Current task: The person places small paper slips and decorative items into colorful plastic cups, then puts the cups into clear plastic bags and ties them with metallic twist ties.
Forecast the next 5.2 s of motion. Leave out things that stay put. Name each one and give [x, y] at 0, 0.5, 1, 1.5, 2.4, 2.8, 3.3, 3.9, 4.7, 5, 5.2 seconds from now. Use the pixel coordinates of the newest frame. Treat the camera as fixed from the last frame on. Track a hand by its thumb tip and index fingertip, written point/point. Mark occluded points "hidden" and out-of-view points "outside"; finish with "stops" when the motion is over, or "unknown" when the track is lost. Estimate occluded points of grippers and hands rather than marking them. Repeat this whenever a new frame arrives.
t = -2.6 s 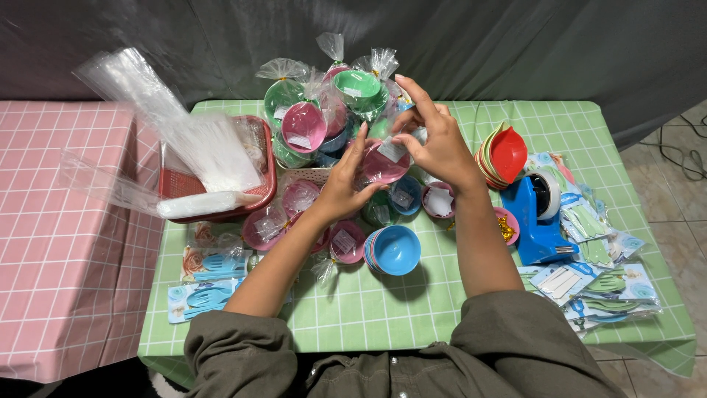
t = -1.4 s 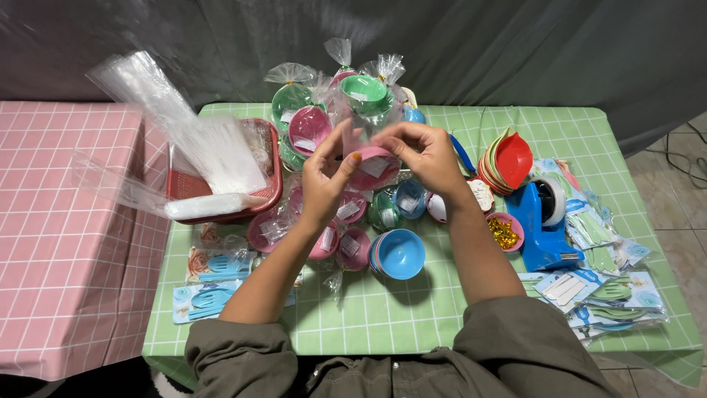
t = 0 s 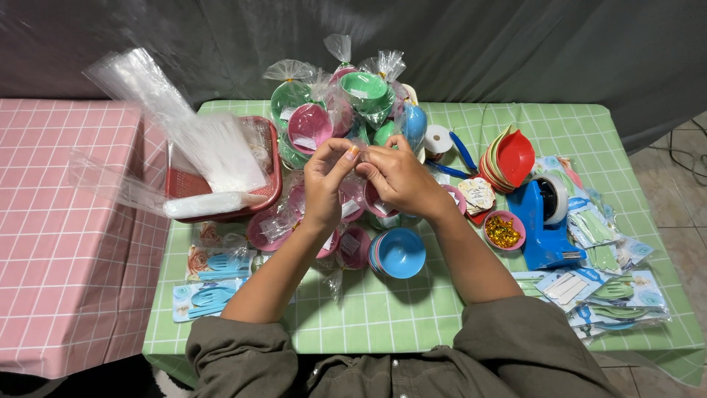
pink cup in a clear plastic bag: [381, 198] [384, 192] [381, 187] [380, 190] [385, 190] [380, 194] [378, 194] [362, 204] [356, 209] stops
left hand: [353, 148]/[353, 146] [359, 149]/[356, 146] [358, 148]/[355, 140] [358, 147]/[356, 144] [374, 161]/[392, 165] [374, 169]/[386, 175] [371, 173]/[382, 171] [360, 179]/[369, 177] [344, 184]/[353, 182] stops
right hand: [357, 165]/[368, 176] [362, 167]/[373, 175] [370, 146]/[365, 157] [361, 158]/[373, 173] [369, 151]/[359, 153] [363, 163]/[351, 168] [484, 121]/[474, 108] [507, 212]/[501, 208] [517, 228]/[512, 233] [512, 233]/[509, 230] [514, 226]/[508, 223]

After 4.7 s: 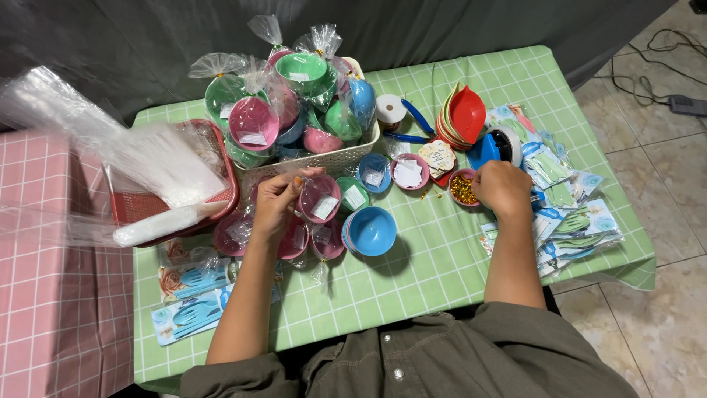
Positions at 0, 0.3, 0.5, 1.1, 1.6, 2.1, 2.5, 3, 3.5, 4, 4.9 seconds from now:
metallic twist tie: hidden hidden hidden hidden hidden hidden [470, 187] [468, 176] [364, 152] [314, 153] [295, 173]
right hand: [480, 184]/[476, 190] [475, 190]/[472, 188] [476, 184]/[470, 182] [445, 160]/[439, 155] [482, 184]/[474, 174] [473, 194]/[472, 187] [477, 191]/[473, 188] [473, 180]/[470, 174] [374, 150]/[370, 148] [317, 150]/[324, 149] [302, 182]/[298, 169]

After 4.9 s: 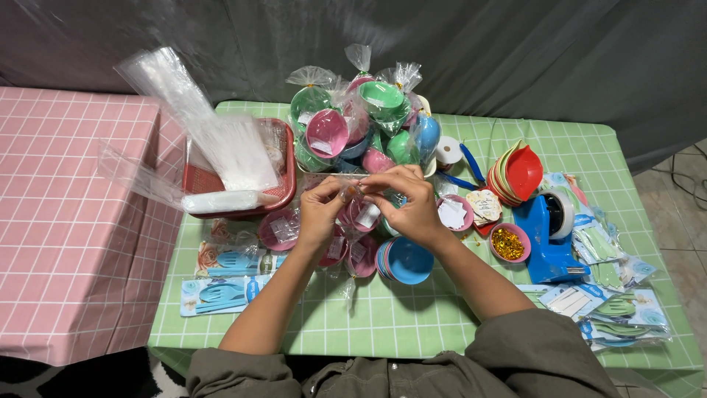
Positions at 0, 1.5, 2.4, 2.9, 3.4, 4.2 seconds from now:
metallic twist tie: [356, 186] hidden [365, 193] [371, 180] [376, 178] [383, 177]
left hand: [359, 186]/[358, 184] [374, 209]/[357, 187] [361, 190]/[360, 190] [378, 184]/[369, 188] [385, 188]/[381, 192] [385, 199]/[388, 190]
right hand: [361, 195]/[362, 181] [367, 210]/[359, 199] [371, 192]/[368, 193] [382, 183]/[378, 180] [377, 183]/[379, 171] [391, 162]/[384, 162]

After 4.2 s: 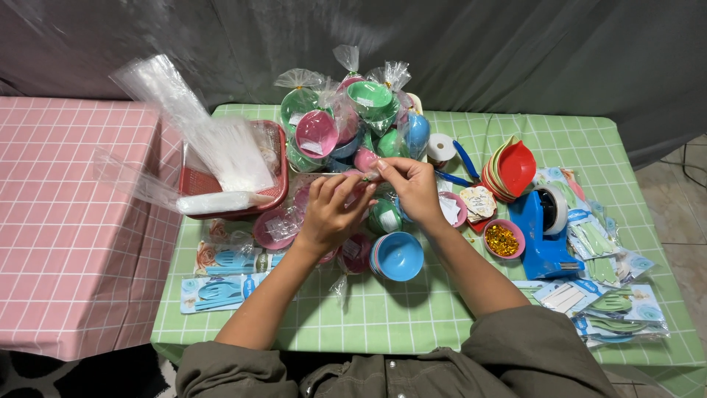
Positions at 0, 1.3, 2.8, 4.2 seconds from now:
pink cup in a clear plastic bag: [349, 197] [366, 203] [364, 209] [362, 209]
left hand: [371, 198]/[374, 188] [350, 164]/[350, 170] [348, 172]/[349, 178] [353, 181]/[342, 171]
right hand: [378, 161]/[372, 160] [363, 175]/[365, 169] [367, 175]/[366, 170] [371, 183]/[369, 152]

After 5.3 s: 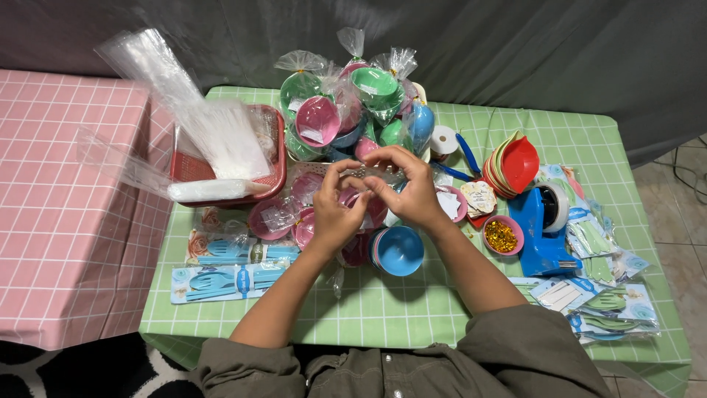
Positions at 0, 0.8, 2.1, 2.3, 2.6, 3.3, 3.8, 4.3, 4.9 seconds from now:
pink cup in a clear plastic bag: [362, 207] [341, 195] [309, 203] stops
clear plastic bag: hidden hidden hidden hidden [188, 107] [202, 86] [337, 241] [334, 221] [333, 213]
blue plastic cup: [400, 250] [400, 250] [400, 250] [400, 250] [400, 250] [400, 250] [400, 250] [399, 249] [418, 154]
left hand: [371, 192]/[361, 166] [336, 169]/[316, 155] [263, 156]/[260, 142] [213, 115]/[209, 102] [220, 114]/[218, 96] [151, 42]/[169, 40] [337, 188]/[336, 182] [350, 187]/[347, 185] [356, 177]/[353, 166]
right hand: [360, 176]/[364, 163] [389, 156]/[392, 138] [476, 186]/[473, 186] [481, 187]/[479, 186] [489, 187]/[488, 185] [496, 186]/[496, 186] [418, 234]/[422, 222] [410, 233]/[410, 226] [447, 147]/[453, 155]

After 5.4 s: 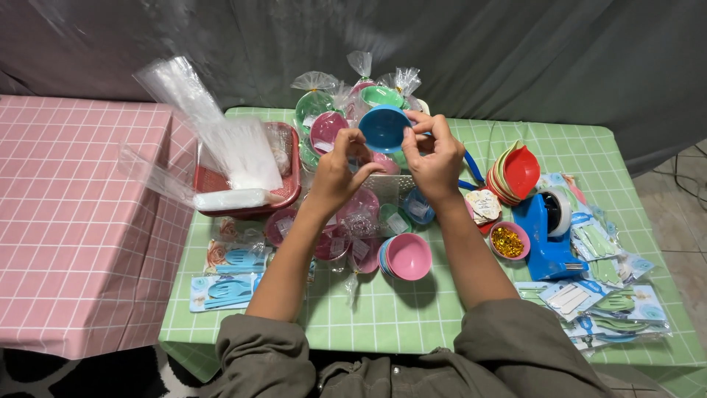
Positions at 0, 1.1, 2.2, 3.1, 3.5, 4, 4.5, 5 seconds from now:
clear plastic bag: [359, 199] [373, 200] [371, 197] [368, 193] [371, 187] [374, 186] [371, 184] [369, 182]
blue plastic cup: [384, 129] [381, 134] [375, 146] [379, 139] [390, 133] [386, 139] [382, 148] [372, 157]
left hand: [382, 166]/[363, 143] [381, 173]/[379, 167] [374, 171]/[370, 159] [374, 165]/[371, 159] [370, 149]/[365, 140] [370, 154]/[354, 111] [373, 152]/[368, 119] [359, 169]/[358, 142]
right hand: [410, 128]/[417, 133] [404, 132]/[396, 120] [383, 167]/[375, 121] [384, 145]/[378, 112] [391, 143]/[392, 103] [390, 144]/[390, 103] [396, 146]/[387, 119] [386, 166]/[379, 129]

